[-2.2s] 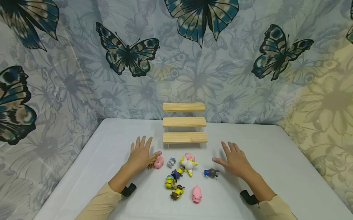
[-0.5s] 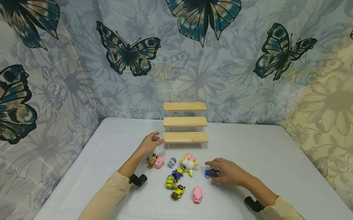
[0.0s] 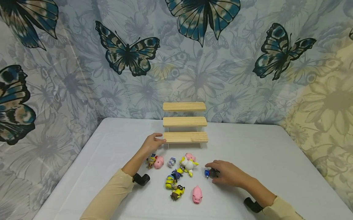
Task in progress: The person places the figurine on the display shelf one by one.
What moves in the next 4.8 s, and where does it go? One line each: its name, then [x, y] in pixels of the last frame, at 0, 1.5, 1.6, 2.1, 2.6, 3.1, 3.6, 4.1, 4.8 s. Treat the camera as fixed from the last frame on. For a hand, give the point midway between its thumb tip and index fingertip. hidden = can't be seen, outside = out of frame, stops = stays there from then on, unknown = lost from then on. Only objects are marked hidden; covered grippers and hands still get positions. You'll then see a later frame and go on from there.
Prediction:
dark gray and blue figurine: [212, 173] [204, 146] [203, 144] [197, 133] [184, 129] [174, 129] [169, 130] stops
right hand: [213, 175] [207, 149] [206, 146] [201, 135] [187, 131] [178, 131] [172, 132] [170, 132] [175, 130]

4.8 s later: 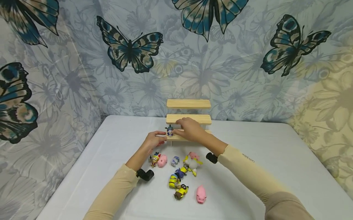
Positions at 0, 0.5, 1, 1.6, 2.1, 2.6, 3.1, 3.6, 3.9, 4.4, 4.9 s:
yellow figurine with white hood: [192, 164] [192, 164] [192, 164] [192, 164] [192, 163] [192, 164] [189, 164] [189, 164] [191, 165] [194, 157] [197, 147]
right hand: [178, 128] [190, 138] [198, 147] [202, 160] [203, 166] [203, 167] [200, 168] [200, 168] [201, 169] [204, 158] [207, 146]

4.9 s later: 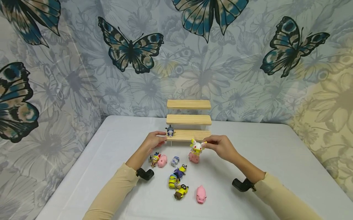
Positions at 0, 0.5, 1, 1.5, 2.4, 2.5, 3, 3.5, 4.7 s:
yellow figurine with white hood: [197, 147] [197, 141] [194, 131] [188, 127] [183, 128] stops
right hand: [207, 146] [207, 137] [205, 125] [197, 121] [192, 123] [192, 122] [193, 121] [197, 119] [197, 138]

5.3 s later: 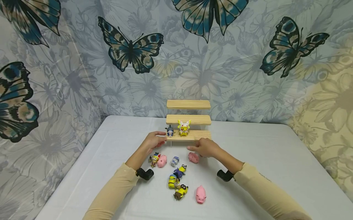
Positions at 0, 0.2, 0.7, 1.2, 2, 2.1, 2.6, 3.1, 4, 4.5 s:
pink pig figurine: [194, 158] [194, 158] [193, 158] [195, 159] [196, 158] [196, 157] [195, 156] [196, 149] [196, 144] [196, 140]
right hand: [198, 153] [198, 155] [196, 156] [197, 158] [198, 159] [198, 158] [199, 157] [200, 150] [199, 144] [200, 141]

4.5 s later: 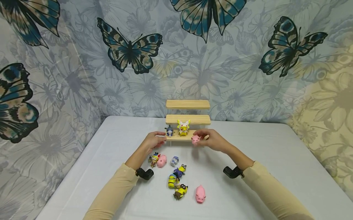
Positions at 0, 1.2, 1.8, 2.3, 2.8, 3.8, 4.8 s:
pink pig figurine: [196, 140] [196, 133] stops
right hand: [199, 140] [199, 134] [198, 134] [198, 134] [203, 132] [207, 163] [202, 194]

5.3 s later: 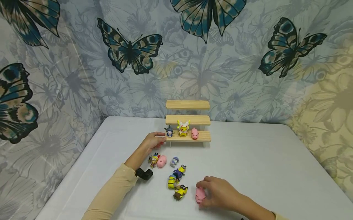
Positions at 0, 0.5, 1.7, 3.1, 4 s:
pink pig figurine: [200, 195] [200, 195] [206, 169] [206, 143] [208, 133]
right hand: [202, 199] [203, 198] [210, 171] [210, 144] [213, 134]

